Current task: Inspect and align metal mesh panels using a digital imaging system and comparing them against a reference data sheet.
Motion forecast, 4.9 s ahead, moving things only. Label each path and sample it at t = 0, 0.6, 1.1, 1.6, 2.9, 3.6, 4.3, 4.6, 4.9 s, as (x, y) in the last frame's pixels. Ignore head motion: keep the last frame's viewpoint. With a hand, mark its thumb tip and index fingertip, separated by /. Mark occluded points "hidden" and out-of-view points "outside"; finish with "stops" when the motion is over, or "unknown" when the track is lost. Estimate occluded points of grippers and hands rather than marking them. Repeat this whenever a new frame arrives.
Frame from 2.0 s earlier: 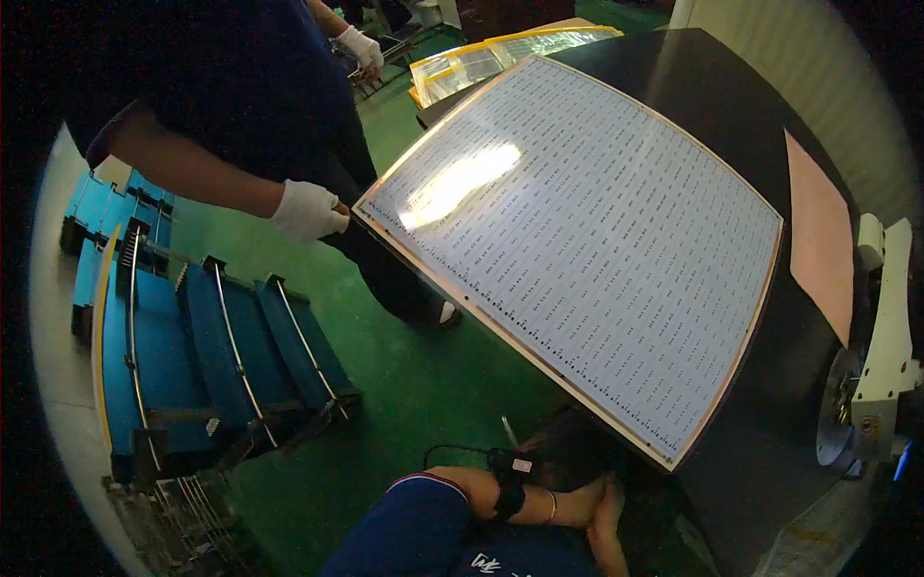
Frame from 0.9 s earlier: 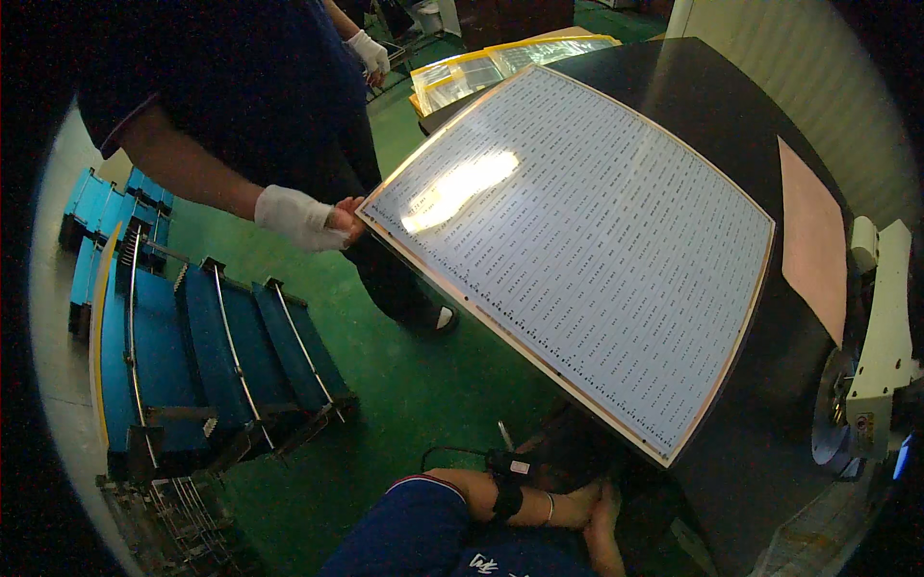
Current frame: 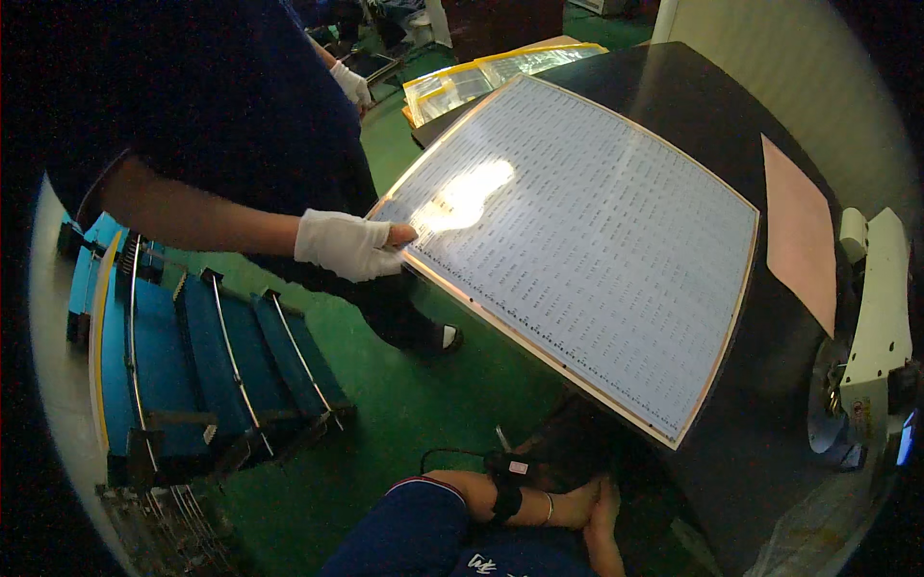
left hand: (592, 516)/(603, 504) (595, 515)/(609, 503) (583, 492)/(590, 484) (583, 494)/(590, 480) (587, 500)/(589, 489) (584, 494)/(587, 485) (586, 496)/(589, 485) (585, 495)/(588, 485) (587, 487)/(591, 478)
right hand: (605, 478)/(605, 473) (611, 481)/(611, 473) (624, 475)/(623, 464) stops

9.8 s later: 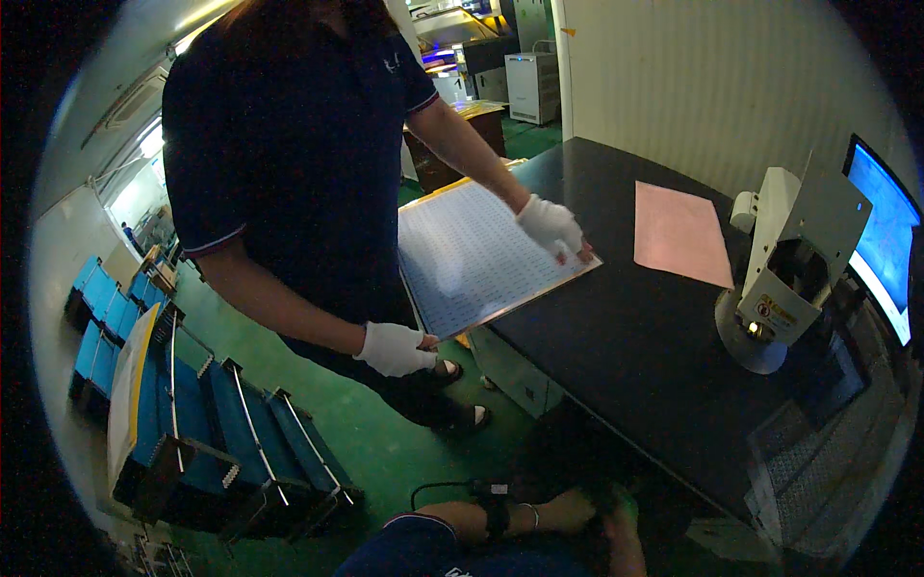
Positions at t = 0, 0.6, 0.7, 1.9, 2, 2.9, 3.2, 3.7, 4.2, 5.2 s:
film-covered mesh panel with copper border: (479, 247) (479, 247) (479, 247) (479, 247) (479, 247) (479, 247) (510, 245) (501, 255) (487, 264) (469, 316)
left hand: (587, 516)/(598, 506) (584, 518)/(589, 511) (585, 517)/(591, 510) (585, 518)/(598, 506) (583, 519)/(595, 506) (510, 358)/(514, 354) (495, 339)/(491, 339) (446, 343)/(448, 345) (483, 335)/(479, 334) (394, 395)/(399, 382)

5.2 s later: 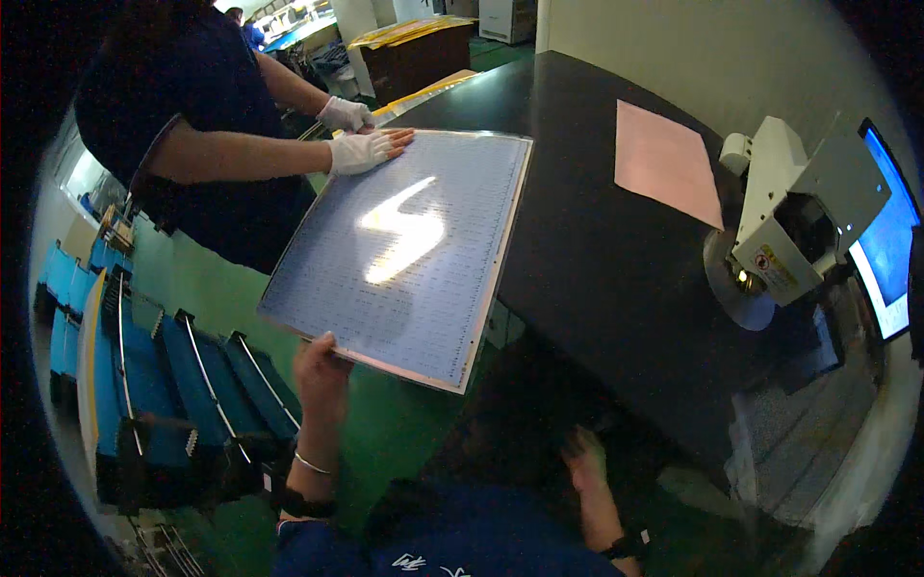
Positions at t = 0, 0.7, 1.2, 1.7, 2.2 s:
left hand: (333, 337)/(340, 321) (388, 362)/(382, 337) stops

